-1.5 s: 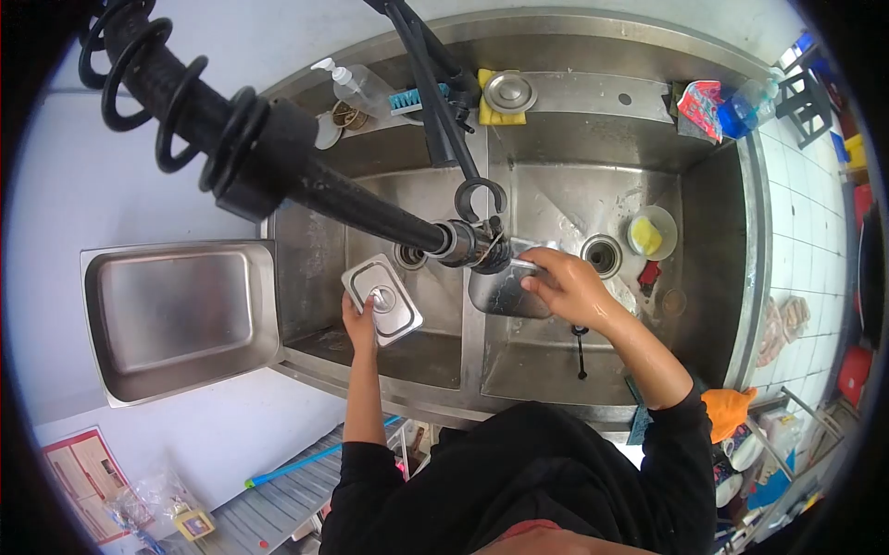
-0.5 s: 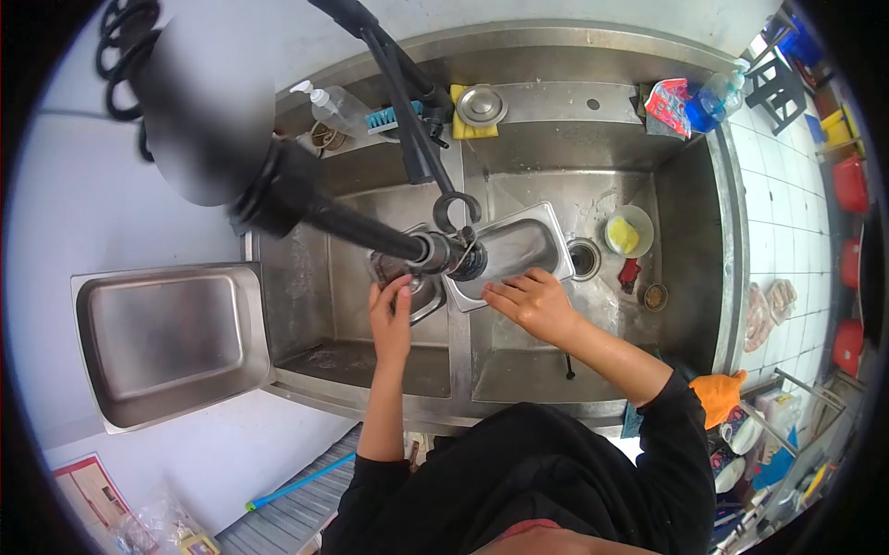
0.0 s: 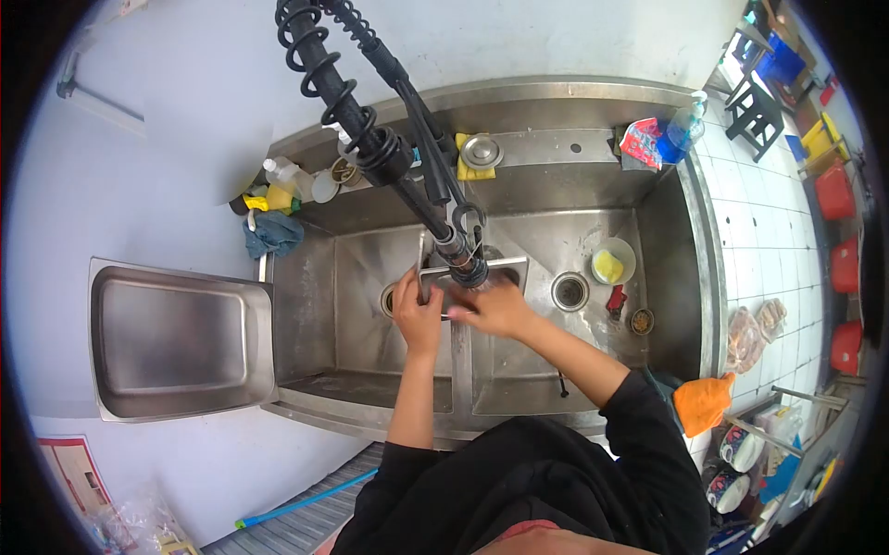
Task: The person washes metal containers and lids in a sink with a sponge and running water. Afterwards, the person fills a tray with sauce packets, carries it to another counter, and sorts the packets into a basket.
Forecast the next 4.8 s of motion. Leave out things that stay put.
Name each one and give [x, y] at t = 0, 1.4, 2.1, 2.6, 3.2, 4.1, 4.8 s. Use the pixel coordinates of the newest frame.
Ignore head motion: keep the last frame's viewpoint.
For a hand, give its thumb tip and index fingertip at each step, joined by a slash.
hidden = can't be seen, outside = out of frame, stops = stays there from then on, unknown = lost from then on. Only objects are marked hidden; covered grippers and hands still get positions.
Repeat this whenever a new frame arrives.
small steel container: [475, 282] [500, 309] [510, 306] [509, 301] [531, 301] [528, 313] [528, 313]
small steel lid: [421, 271] hidden [428, 281] [447, 322] [436, 326] [419, 332] [489, 281]
small black ladle: [561, 382] [561, 382] [561, 382] [561, 382] [543, 358] [504, 307] [483, 332]
left hand: [433, 288]/[423, 272] [449, 298]/[453, 298] [406, 291]/[405, 282] [457, 299]/[430, 280] [447, 336]/[455, 338] [413, 319]/[398, 297] [463, 270]/[465, 268]
right hand: [453, 316]/[460, 296] [527, 324]/[516, 325] [537, 297]/[525, 303] [533, 275]/[515, 285] [518, 324]/[516, 310] [499, 322]/[501, 318] [525, 304]/[520, 292]

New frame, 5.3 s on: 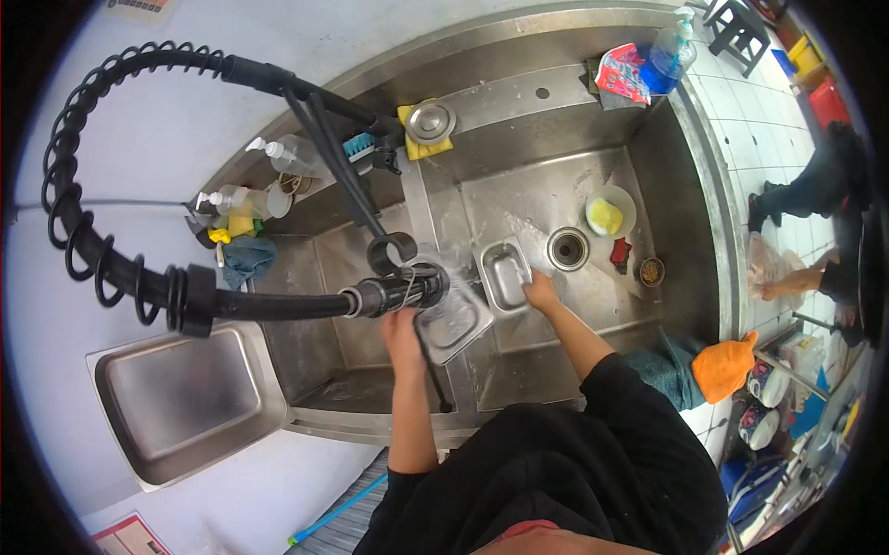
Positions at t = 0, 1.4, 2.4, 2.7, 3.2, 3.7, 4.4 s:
small steel container: [506, 276] [551, 331] [455, 384] [419, 369] [419, 365] [414, 373] [450, 395]
small steel lid: [449, 316] [379, 346] [336, 410] [388, 366] [429, 364] [431, 371] [506, 363]
small black ladle: [438, 386] [366, 402] [284, 460] [355, 420] [368, 399] [371, 405] [408, 423]
left hand: [410, 304]/[407, 294] [378, 369]/[362, 326] [332, 411]/[320, 400] [377, 373]/[376, 362] [404, 368]/[403, 370] [408, 375]/[405, 376] [450, 386]/[436, 359]
right hand: [526, 284]/[521, 269] [542, 336]/[525, 371] [481, 365]/[486, 340] [441, 362]/[445, 336] [496, 247]/[487, 248] [402, 163]/[389, 161] [529, 371]/[521, 365]

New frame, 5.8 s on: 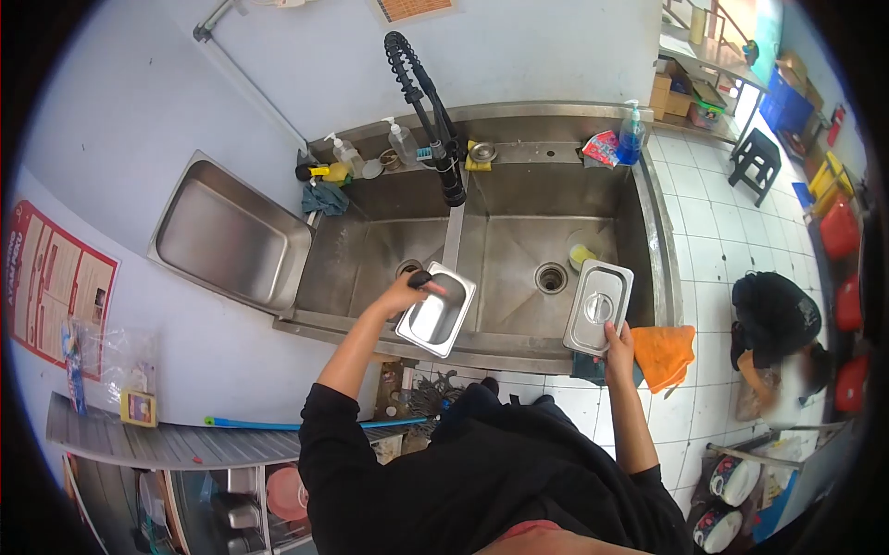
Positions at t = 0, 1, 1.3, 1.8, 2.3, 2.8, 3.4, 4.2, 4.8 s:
small steel container: [436, 309] [443, 317] [445, 313] [534, 406] outside outside hidden hidden hidden
small steel lid: [599, 308] [503, 330] [501, 337] [548, 411] outside outside hidden hidden hidden
small black ladle: [420, 280] [433, 322] [442, 316] hidden hidden hidden hidden hidden hidden
left hand: [425, 299]/[439, 292] [425, 337]/[426, 304] [418, 311]/[434, 294] [509, 410]/[542, 375] outside outside unknown
right hand: [609, 321]/[606, 316] [499, 347]/[502, 340] [495, 360]/[499, 353] [546, 442]/[571, 422] outside outside unknown

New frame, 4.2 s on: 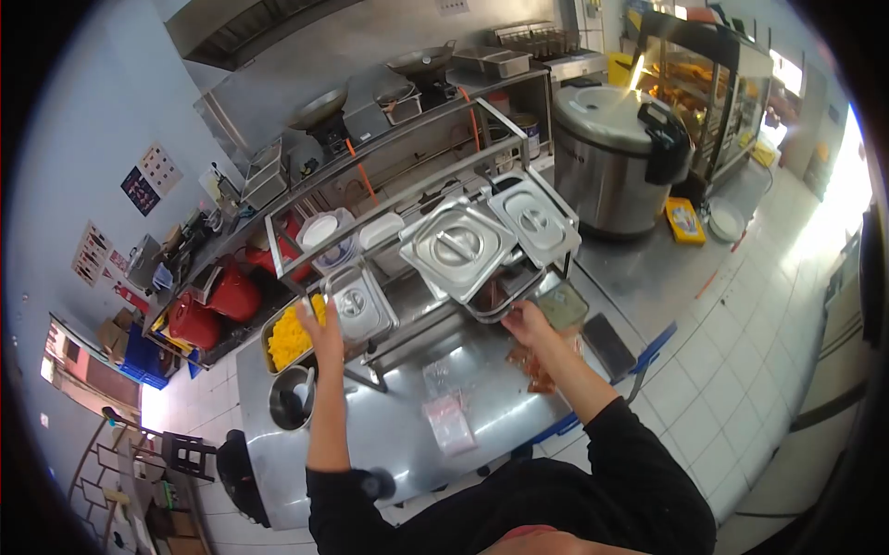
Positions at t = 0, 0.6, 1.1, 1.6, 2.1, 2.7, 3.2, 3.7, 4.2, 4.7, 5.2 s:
steel tray: [506, 291] [487, 313] [501, 369] [548, 449] [502, 521] [428, 530] [420, 529] [415, 531] [423, 528] [420, 532] [412, 542]
wire mesh basket: [506, 287] [487, 306] [501, 366] [548, 448] [501, 520] [425, 529] [417, 528] [412, 530] [421, 528] [418, 532] [409, 543]
small black bowl: hidden hidden [533, 369] [574, 431] [484, 486] [489, 405] stops
pack of plastic zip bags: hidden hidden [505, 345] [565, 406] [520, 446] [467, 484] [451, 473] [439, 384] stops
brown sauce packet: hidden hidden hidden hidden [548, 490] [510, 499] [509, 495] [503, 508] [495, 523] [461, 477] [420, 431]
orange sauce packet: hidden hidden hidden hidden [531, 506] [470, 516] [458, 508] [448, 507] [462, 504] [458, 513] [450, 521]
bunch of brown sauce packets: hidden hidden [486, 380] [532, 452] [495, 526] [436, 531] [429, 529] [427, 529] [433, 526] [429, 530] [424, 537]
left hand: [330, 304]/[299, 301] [430, 325]/[441, 318] [441, 378]/[457, 362] [440, 472]/[480, 447] outside/[468, 525] outside/[403, 540] outside/[401, 538] outside/[393, 538] outside/[395, 530] outside/[395, 531] outside/[392, 539]
right hand: [511, 300]/[508, 298] [483, 329]/[483, 323] [546, 413]/[539, 403] [610, 427]/[593, 415] [523, 494]/[503, 494] [464, 472]/[440, 451] [427, 489]/[429, 485] [436, 516]/[430, 507] [468, 544]/[466, 542] [412, 488]/[399, 481] [419, 512]/[404, 501]

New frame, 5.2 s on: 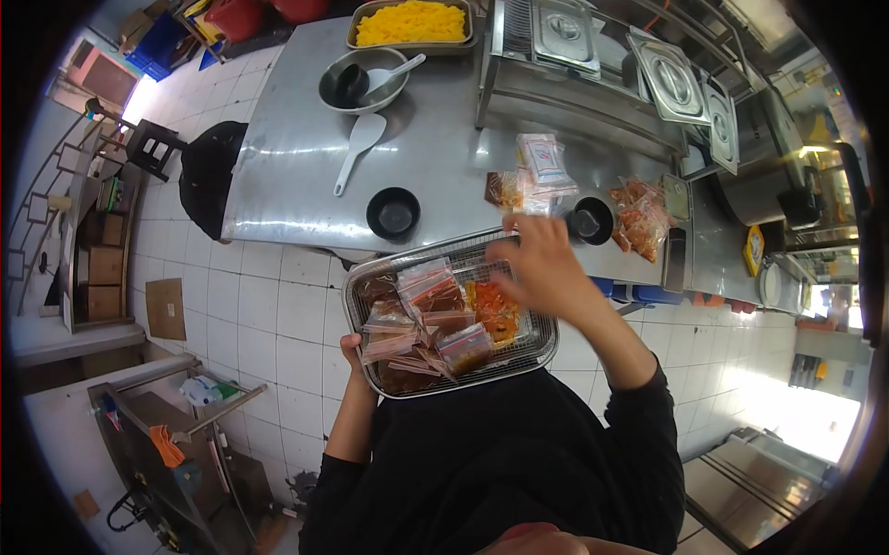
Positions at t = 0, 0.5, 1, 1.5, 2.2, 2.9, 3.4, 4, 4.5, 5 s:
steel tray: [450, 315] [457, 317] [464, 317] [469, 314] [473, 314] [473, 318] [475, 317] [458, 319] [449, 323] [453, 315]
wire mesh basket: [450, 314] [458, 316] [467, 315] [472, 312] [478, 312] [478, 317] [476, 316] [458, 317] [449, 321] [452, 314]
orange sauce packet: [493, 309] [495, 314] [500, 318] [501, 316] [501, 315] [506, 322] [560, 299] [576, 162] [482, 152] [478, 152]
bunch of brown sauce packets: [446, 315] [455, 317] [459, 316] [464, 312] [467, 312] [470, 316] [468, 315] [451, 321] [442, 325] [446, 317]
left hand: [354, 336]/[395, 300] [362, 331]/[404, 297] [367, 322]/[405, 295] [373, 322]/[416, 293] [376, 319]/[412, 291] [377, 322]/[414, 295] [381, 324]/[415, 297] [364, 338]/[400, 309] [361, 348]/[392, 315] [353, 339]/[388, 311]
right hand: [500, 277]/[497, 252] [508, 301]/[511, 278] [518, 300]/[520, 283] [524, 294]/[526, 280] [530, 292]/[531, 283] [529, 305]/[531, 295] [592, 292]/[600, 284] [596, 152]/[600, 148] [497, 133]/[507, 136] [527, 285]/[532, 274]

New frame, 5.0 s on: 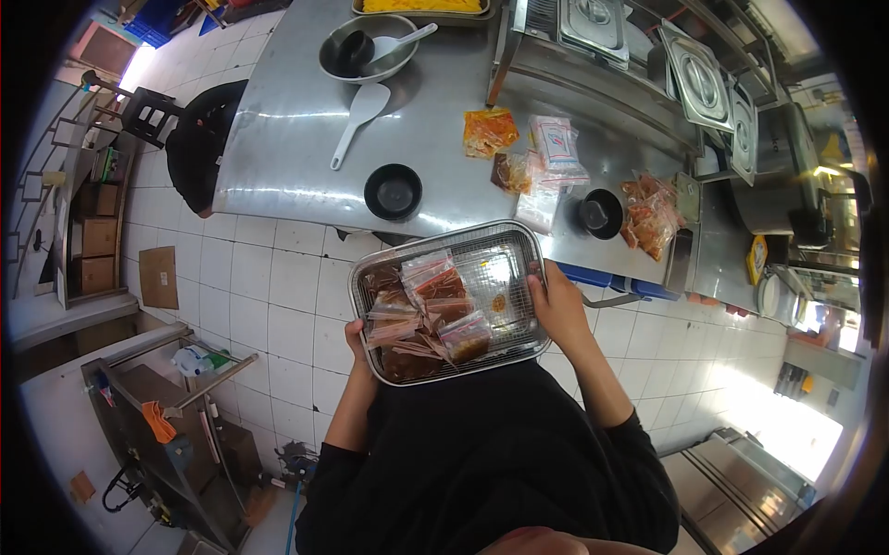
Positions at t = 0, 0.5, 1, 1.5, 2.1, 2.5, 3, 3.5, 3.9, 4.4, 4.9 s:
steel tray: [451, 304] [453, 306] [407, 314] [392, 314] hidden hidden hidden hidden hidden hidden hidden
wire mesh basket: [451, 302] [453, 304] [483, 292] [497, 276] hidden hidden hidden hidden hidden hidden hidden
bunch of brown sauce packets: [444, 305] [446, 307] [484, 290] [502, 278] [416, 403] [417, 433] [381, 450] [334, 422] [324, 299] [418, 115] [340, 161]
left hand: [346, 323]/[383, 294] [339, 302]/[391, 282] [336, 324]/[362, 302] [328, 332]/[356, 308] unknown
right hand: [532, 279]/[537, 267] [540, 292]/[536, 266] [577, 295]/[578, 269] [596, 284]/[598, 251] [458, 394]/[421, 342] [431, 448]/[390, 416] [422, 455]/[373, 455] [346, 414]/[329, 420] [348, 291]/[308, 274] [429, 96]/[416, 82] [342, 188]/[308, 141]

